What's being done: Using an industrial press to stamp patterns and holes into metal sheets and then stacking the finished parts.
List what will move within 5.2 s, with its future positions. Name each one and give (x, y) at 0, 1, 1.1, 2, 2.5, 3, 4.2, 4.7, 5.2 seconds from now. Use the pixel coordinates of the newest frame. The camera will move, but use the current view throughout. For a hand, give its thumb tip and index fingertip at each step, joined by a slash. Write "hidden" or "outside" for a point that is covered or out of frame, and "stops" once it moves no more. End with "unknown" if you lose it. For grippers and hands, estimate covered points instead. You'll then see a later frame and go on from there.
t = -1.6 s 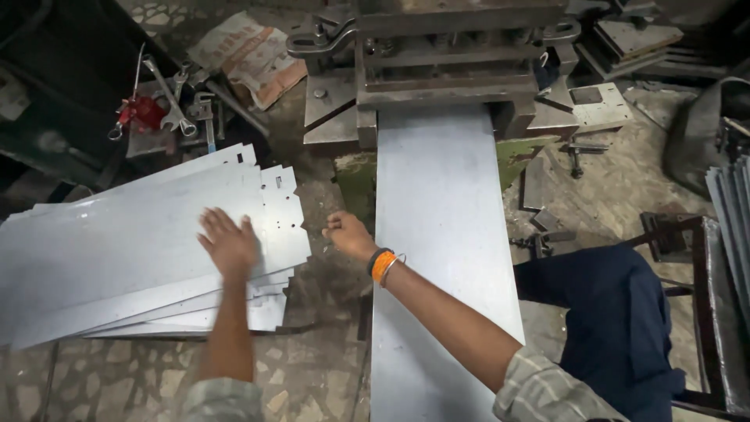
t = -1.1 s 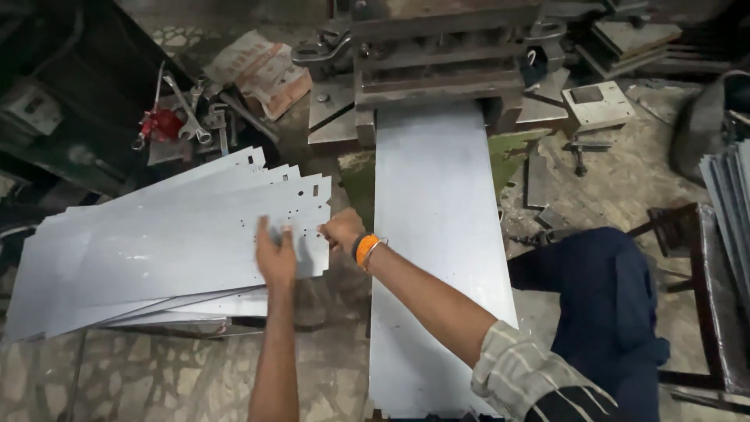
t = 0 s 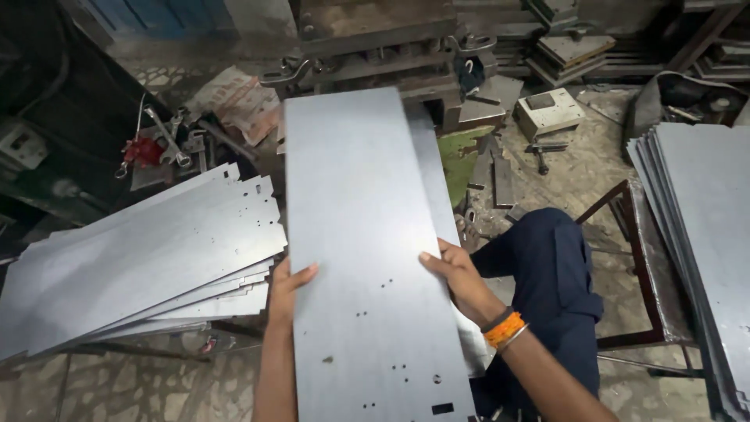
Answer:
punched grey metal sheet: (369, 264) (381, 137) (380, 131) (390, 135) (389, 136) (388, 141) (396, 235) (405, 234) (487, 265)
bundle of stamped metal sheets: (443, 217) (443, 217) (443, 217) (443, 217) (443, 217) (443, 217) hidden (409, 243) (481, 272)
left hand: (315, 269)/(308, 251) (331, 145)/(333, 146) (338, 138)/(334, 136) (354, 138)/(348, 137) (353, 137)/(343, 138) (353, 143)/(346, 136) (336, 262)/(319, 242) (365, 227)/(354, 216) (423, 266)/(415, 251)
right hand: (421, 255)/(416, 243) (429, 133)/(431, 125) (424, 122)/(427, 115) (429, 122)/(433, 118) (430, 124)/(436, 119) (430, 130)/(441, 121) (450, 248)/(467, 231) (438, 219)/(456, 215) (518, 230)/(523, 228)

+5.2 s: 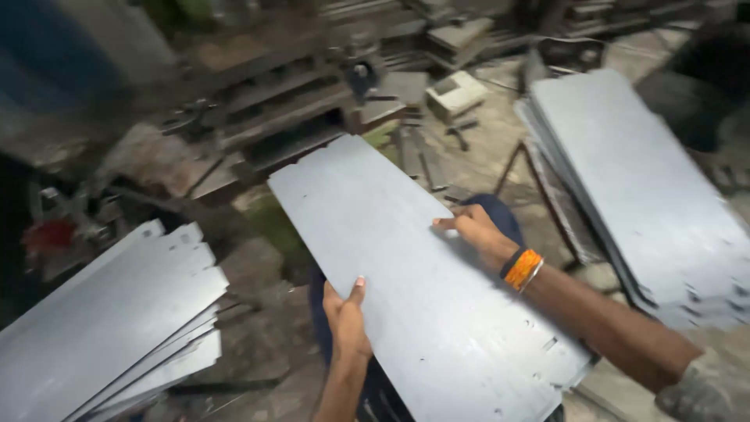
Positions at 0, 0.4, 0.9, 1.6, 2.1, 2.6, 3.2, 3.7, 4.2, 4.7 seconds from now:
punched grey metal sheet: (410, 270) (599, 227) (655, 162) (661, 183) (621, 190) stops
bundle of stamped metal sheets: (412, 275) (568, 236) (629, 181) (651, 200) hidden hidden hidden hidden hidden hidden
punched grey metal sheet: (100, 334) (100, 334) (100, 334) (100, 334) (100, 334) (100, 334) (46, 402) (94, 388) (211, 402) (322, 265)
left hand: (359, 284)/(349, 271) (523, 229)/(504, 206) (615, 176)/(565, 172) (539, 222)/(531, 222) (344, 229)/(352, 223) (97, 349)/(85, 344) (174, 334)/(135, 341) outside outside (294, 318)/(285, 296)
right hand: (439, 225)/(445, 220) (652, 171)/(638, 173) (701, 161)/(727, 158) (600, 223)/(630, 190) (505, 200)/(509, 183) (238, 323)/(232, 319) (216, 306)/(220, 306) (215, 323)/(223, 321) (268, 293)/(257, 312) (380, 247)/(376, 233)

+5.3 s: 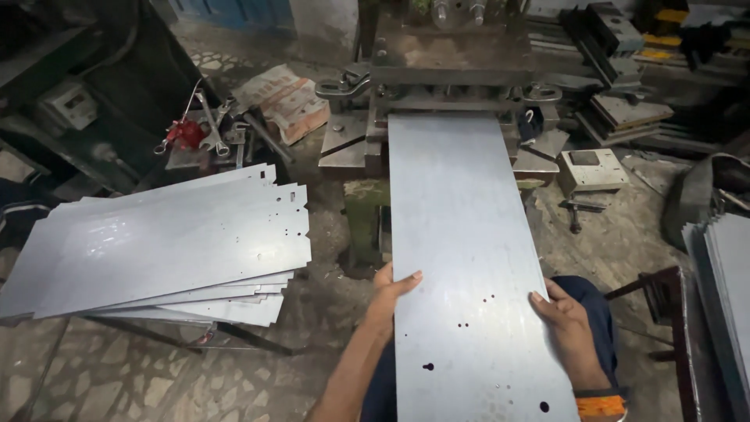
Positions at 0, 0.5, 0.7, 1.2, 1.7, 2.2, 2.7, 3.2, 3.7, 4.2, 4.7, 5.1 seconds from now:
punched grey metal sheet: (466, 258) (457, 191) (447, 185) (449, 187) (448, 181) (450, 180) (450, 185) (453, 200) (444, 325) (441, 300) (440, 285) (437, 280)
left hand: (418, 278)/(417, 265) (412, 182)/(406, 172) (407, 165)/(402, 159) (407, 165)/(399, 161) (406, 164)/(399, 161) (406, 162)/(400, 159) (407, 165)/(401, 162) (408, 193)/(398, 190) (394, 354)/(394, 331) (393, 318)/(393, 302) (376, 298)/(379, 292) (338, 287)/(342, 287)
right hand: (537, 301)/(534, 289) (501, 178)/(504, 175) (493, 164)/(497, 160) (497, 164)/(502, 163) (494, 162)/(499, 160) (493, 161)/(500, 158) (493, 165)/(499, 162) (499, 190)/(506, 182) (500, 359)/(497, 339) (494, 322)/(487, 312) (477, 295)/(492, 272) (390, 272)/(392, 244)

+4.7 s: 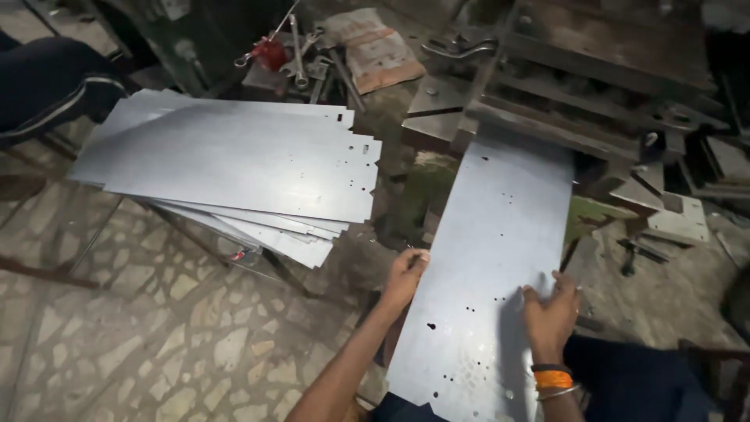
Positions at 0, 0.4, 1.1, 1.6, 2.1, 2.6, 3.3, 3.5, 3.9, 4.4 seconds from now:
punched grey metal sheet: (492, 270) (483, 307) stops
punched grey metal sheet: hidden hidden (254, 165) (287, 173) (332, 238) (460, 272) (527, 228) (533, 188) (531, 175) (535, 179)
left hand: (426, 259)/(430, 255) (394, 236)/(396, 238) (347, 185)/(326, 169) (267, 197)/(250, 215) (305, 233)/(296, 225) (441, 279)/(431, 261) (484, 172)/(491, 174) (497, 164)/(497, 160) (503, 145)/(495, 139) (504, 149)/(496, 142)
right hand: (530, 291)/(554, 274) (452, 238)/(464, 211) (391, 201)/(403, 199) (387, 204)/(389, 200) (492, 230)/(457, 231) (533, 303)/(534, 288) (598, 252)/(600, 242) (603, 192)/(609, 184) (595, 167)/(598, 162) (598, 169)/(603, 167)

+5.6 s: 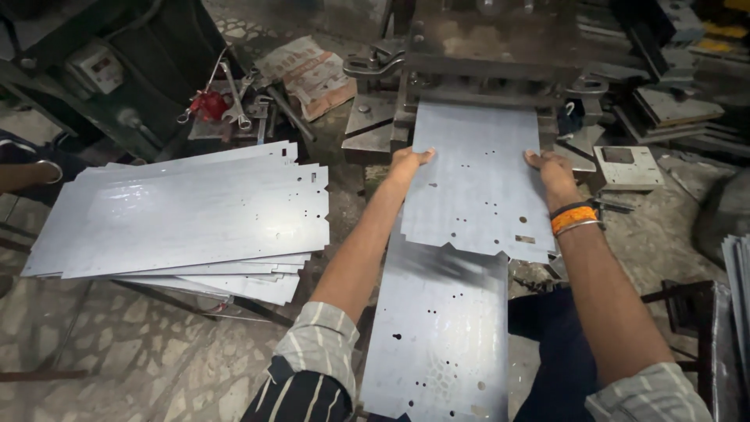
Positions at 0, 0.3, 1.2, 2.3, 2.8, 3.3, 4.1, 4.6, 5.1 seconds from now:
punched grey metal sheet: (477, 172) (478, 173) (462, 313) (452, 319) stops
punched grey metal sheet: (199, 219) (199, 219) (199, 219) (199, 219) (207, 228) (233, 239) (463, 287) (491, 262) (476, 167)
left hand: (435, 154)/(426, 150) (438, 154)/(427, 149) (398, 354)/(395, 316) (268, 216)/(249, 196) (283, 244)/(263, 227) (210, 260)/(189, 262) (403, 274)/(397, 259) (432, 244)/(428, 235) (431, 147)/(423, 135)
right hand: (529, 153)/(538, 157) (530, 155)/(539, 156) (526, 368)/(527, 329) (366, 258)/(368, 243) (327, 242)/(337, 240) (333, 251)/(326, 260) (523, 304)/(523, 292) (552, 292)/(557, 276) (528, 155)/(536, 150)

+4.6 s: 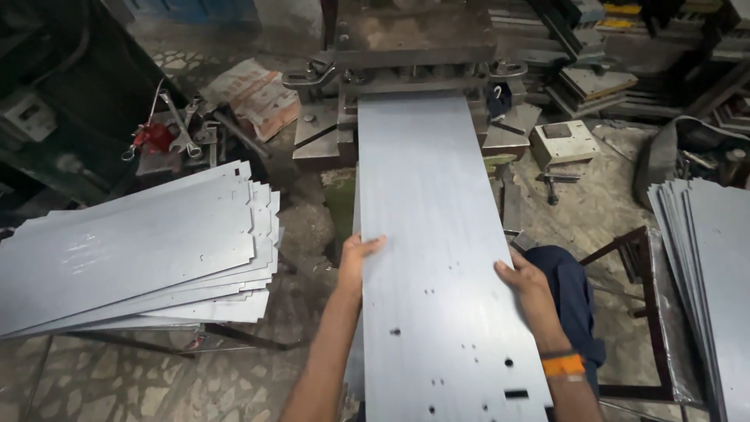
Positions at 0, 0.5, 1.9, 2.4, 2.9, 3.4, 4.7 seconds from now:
punched grey metal sheet: (436, 246) (413, 160) (419, 158) (419, 160) (419, 163) (423, 171) (410, 253)
left hand: (382, 241)/(377, 233) (368, 150)/(359, 141) (384, 142)/(371, 143) (380, 144)/(364, 146) (377, 143)/(364, 142) (380, 161)/(366, 161) (312, 246)/(295, 232)
right hand: (493, 262)/(497, 248) (454, 142)/(462, 137) (461, 142)/(467, 140) (460, 140)/(463, 139) (456, 140)/(460, 139) (463, 159)/(470, 149) (451, 246)/(455, 228)

